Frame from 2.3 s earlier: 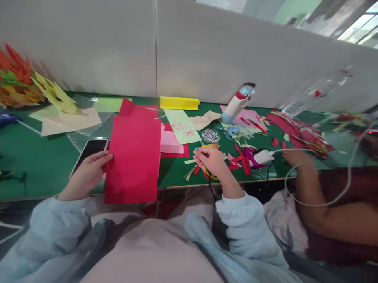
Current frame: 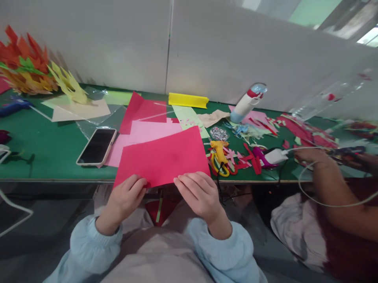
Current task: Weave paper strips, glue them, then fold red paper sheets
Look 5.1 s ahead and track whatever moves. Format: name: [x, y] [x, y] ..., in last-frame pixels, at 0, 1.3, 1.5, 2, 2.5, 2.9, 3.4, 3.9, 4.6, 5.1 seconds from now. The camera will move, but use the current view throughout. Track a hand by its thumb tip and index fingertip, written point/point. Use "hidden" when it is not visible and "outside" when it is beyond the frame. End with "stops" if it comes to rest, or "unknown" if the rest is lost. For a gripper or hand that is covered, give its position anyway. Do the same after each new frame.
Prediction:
red rectangular paper sheet: [162, 158] [161, 158] [161, 158] [161, 158] [161, 155] [162, 156] [181, 130] [210, 120] [217, 116] [189, 118]
left hand: [142, 185]/[146, 184] [149, 179]/[152, 177] [149, 179]/[151, 177] [150, 178]/[151, 177] [149, 173]/[151, 173] [147, 177]/[149, 176] [140, 173]/[143, 170] [155, 154]/[154, 143] [156, 161]/[156, 150] [162, 165]/[163, 156]
right hand: [181, 184]/[173, 183] [186, 176]/[182, 176] [184, 175]/[181, 176] [174, 175]/[172, 176] [164, 171]/[164, 172] [165, 173]/[165, 175] [204, 152]/[203, 154] [224, 150]/[224, 152] [227, 149]/[226, 152] [201, 150]/[200, 152]

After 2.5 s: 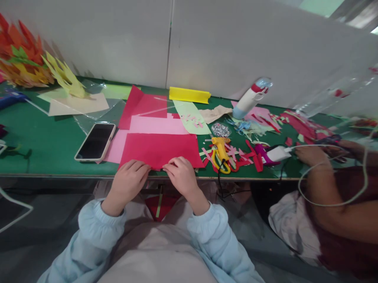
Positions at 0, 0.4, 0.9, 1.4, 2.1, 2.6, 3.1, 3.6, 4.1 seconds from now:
red rectangular paper sheet: [161, 151] [162, 153] [181, 126] [212, 116] [220, 112] [190, 113] [163, 151] stops
left hand: [149, 170]/[151, 169] [146, 173]/[149, 172] [140, 169]/[142, 166] [154, 150]/[154, 139] [156, 157]/[156, 146] [162, 161]/[163, 152] [145, 186]/[155, 181] [140, 186]/[149, 170] [151, 186]/[153, 165]
right hand: [164, 168]/[164, 169] [165, 170]/[165, 172] [205, 149]/[204, 151] [226, 147]/[226, 149] [229, 145]/[228, 148] [202, 146]/[201, 149] [166, 168]/[164, 170] [169, 167]/[168, 170] [170, 165]/[169, 169]

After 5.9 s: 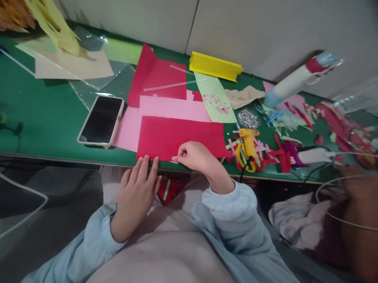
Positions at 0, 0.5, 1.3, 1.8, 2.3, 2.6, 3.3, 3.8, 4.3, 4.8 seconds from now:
red rectangular paper sheet: [182, 138] [182, 138] [182, 138] [182, 138] [181, 138] [181, 138] [181, 139] [181, 139] [173, 141] [168, 140]
left hand: [158, 177]/[158, 158] [161, 180]/[163, 160] [156, 180]/[151, 160] [154, 180]/[152, 159] [156, 179]/[160, 161] [160, 179]/[161, 159] [165, 177]/[170, 160] [169, 178]/[175, 160] [148, 186]/[145, 165] [145, 179]/[136, 158]
right hand: [173, 158]/[180, 162] [169, 157]/[176, 161] [159, 155]/[171, 162] [159, 156]/[171, 162] [169, 158]/[178, 162] [185, 157]/[189, 160] [183, 158]/[189, 162] [183, 158]/[189, 162] [173, 160]/[181, 164] [167, 161]/[175, 166]

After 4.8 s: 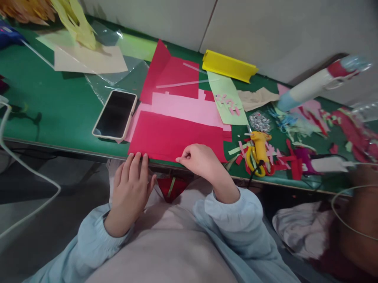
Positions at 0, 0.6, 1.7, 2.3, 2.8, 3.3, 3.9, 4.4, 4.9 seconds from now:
left hand: [154, 176]/[147, 154] [164, 179]/[164, 155] [169, 179]/[175, 161] [169, 180]/[165, 157] [165, 179]/[170, 158] [177, 180]/[178, 161] [178, 179]/[186, 162] [186, 182]/[189, 162] [187, 181]/[193, 163]
right hand: [176, 159]/[184, 165] [191, 161]/[195, 165] [191, 162]/[194, 165] [189, 161]/[196, 166] [189, 162]/[196, 166] [189, 162]/[195, 166] [192, 162]/[198, 167] [208, 162]/[213, 168] [206, 162]/[213, 169]

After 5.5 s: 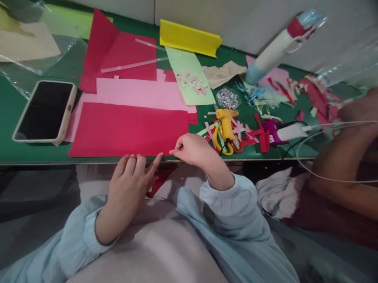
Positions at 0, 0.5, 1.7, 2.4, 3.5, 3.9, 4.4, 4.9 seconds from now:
left hand: [152, 173]/[161, 154] [163, 174]/[163, 155] [168, 174]/[171, 154] [167, 174]/[175, 155] [166, 172]/[175, 155] stops
right hand: [170, 152]/[179, 158] [182, 150]/[190, 158] [181, 152]/[189, 157] [195, 152]/[196, 151] [188, 167]/[180, 155] [193, 166]/[184, 156] [198, 164]/[187, 157] [196, 164]/[187, 157]

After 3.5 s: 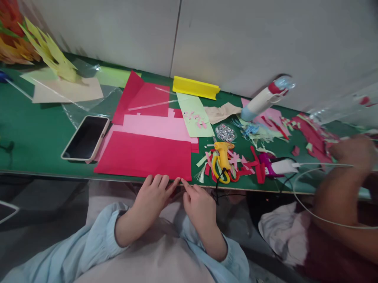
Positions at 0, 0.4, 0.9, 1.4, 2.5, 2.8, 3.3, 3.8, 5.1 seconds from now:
left hand: [169, 194]/[178, 178] [170, 193]/[178, 178] [169, 192]/[178, 178] [170, 191]/[179, 178] [148, 192]/[150, 174] [133, 190]/[135, 172] [109, 187]/[111, 169] [110, 189]/[115, 170] [115, 191]/[122, 172]
right hand: [189, 191]/[183, 178] [194, 190]/[186, 179] [198, 189]/[189, 181] [197, 189]/[189, 181] [187, 191]/[182, 178] [188, 191]/[183, 178] [188, 192]/[183, 179] [164, 188]/[162, 174] [179, 193]/[177, 179]

